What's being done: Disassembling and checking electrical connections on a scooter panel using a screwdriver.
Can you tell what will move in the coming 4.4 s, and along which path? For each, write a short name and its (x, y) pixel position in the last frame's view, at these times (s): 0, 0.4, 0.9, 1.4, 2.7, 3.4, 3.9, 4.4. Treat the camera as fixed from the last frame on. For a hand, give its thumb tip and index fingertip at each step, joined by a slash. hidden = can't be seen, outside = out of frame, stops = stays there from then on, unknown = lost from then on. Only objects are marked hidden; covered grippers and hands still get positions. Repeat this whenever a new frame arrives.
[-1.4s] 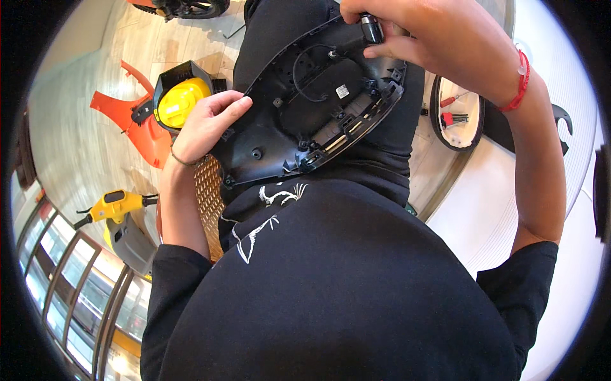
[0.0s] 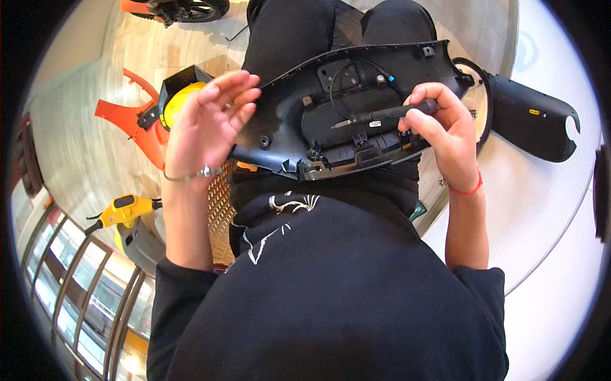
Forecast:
black screwdriver: (390, 113) (386, 126) (384, 132) (384, 137) (380, 134) stops
left hand: (210, 87)/(244, 73) (257, 132)/(264, 114) (276, 112)/(281, 120) (291, 117)/(294, 115) (297, 114)/(298, 104) (305, 114)/(304, 104) stops
right hand: (409, 116)/(409, 101) (397, 132)/(403, 115) (394, 139)/(401, 123) (390, 142)/(399, 128) (389, 140)/(395, 125) stops

